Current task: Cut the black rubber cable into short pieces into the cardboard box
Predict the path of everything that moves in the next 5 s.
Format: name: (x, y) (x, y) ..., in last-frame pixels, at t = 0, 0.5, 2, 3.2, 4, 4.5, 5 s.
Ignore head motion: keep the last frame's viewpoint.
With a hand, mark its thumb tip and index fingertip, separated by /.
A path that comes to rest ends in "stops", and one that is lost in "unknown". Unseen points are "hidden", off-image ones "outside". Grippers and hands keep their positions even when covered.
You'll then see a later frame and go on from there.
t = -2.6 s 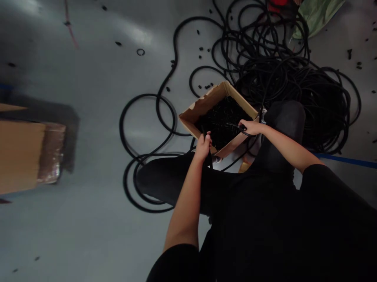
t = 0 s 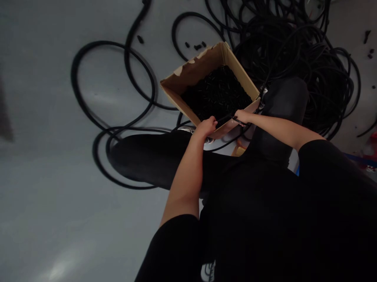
black-handled scissors: (237, 120) (236, 115) (233, 111) (230, 113) (229, 111) (230, 112) (227, 115)
long black rubber cable: (220, 121) (220, 120) (220, 116) (220, 114) (219, 112) (218, 112) (220, 115)
left hand: (215, 123)/(216, 124) (215, 123)/(218, 121) (216, 118)/(220, 116) (217, 117)/(219, 117) (216, 115)/(219, 114) (215, 115)/(217, 115) (218, 116)/(220, 117)
right hand: (233, 123)/(235, 125) (234, 120)/(235, 120) (227, 119)/(230, 115) (227, 122)/(229, 118) (223, 118)/(229, 115) (229, 120)/(230, 118) (227, 124)/(227, 121)

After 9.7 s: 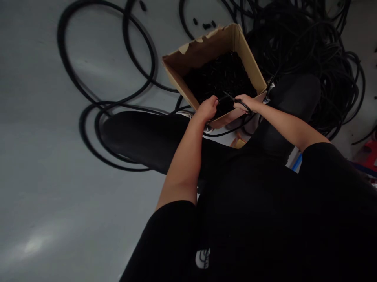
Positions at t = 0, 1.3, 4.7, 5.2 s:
long black rubber cable: (220, 100) (223, 102) (225, 107) (222, 102)
left hand: (217, 102)/(221, 101) (224, 104)/(225, 103) (224, 109)/(228, 109) (220, 102)/(221, 103)

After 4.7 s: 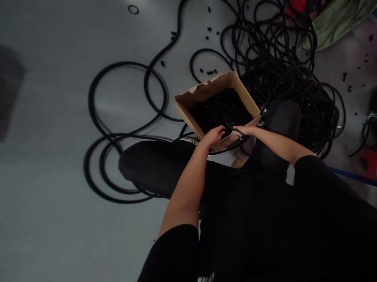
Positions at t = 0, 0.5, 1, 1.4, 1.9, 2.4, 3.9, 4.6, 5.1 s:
long black rubber cable: (225, 131) (222, 127) (223, 127) (223, 126) (220, 123) (223, 124) (220, 123) (224, 127) (224, 127)
left hand: (224, 132)/(227, 133) (220, 127)/(221, 128) (222, 127)/(223, 130) (223, 129)/(224, 128) (220, 127)/(220, 123) (222, 127)/(224, 125) (220, 126)/(220, 124) (225, 129)/(227, 129) (224, 129)/(227, 128)
right hand: (230, 138)/(233, 134) (232, 133)/(233, 132) (232, 133)/(230, 132) (232, 132)/(231, 133) (230, 130)/(232, 130) (233, 130)/(233, 130) (232, 131)/(233, 129) (225, 138)/(229, 132) (224, 135)/(230, 132)

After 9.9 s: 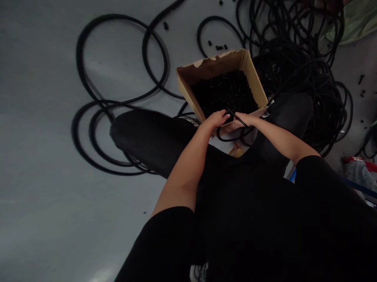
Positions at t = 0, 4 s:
black-handled scissors: (236, 117) (263, 105)
long black rubber cable: (227, 114) (126, 67)
left hand: (228, 116)/(227, 118) (115, 7)/(138, 27)
right hand: (236, 122)/(236, 121) (253, 106)/(256, 104)

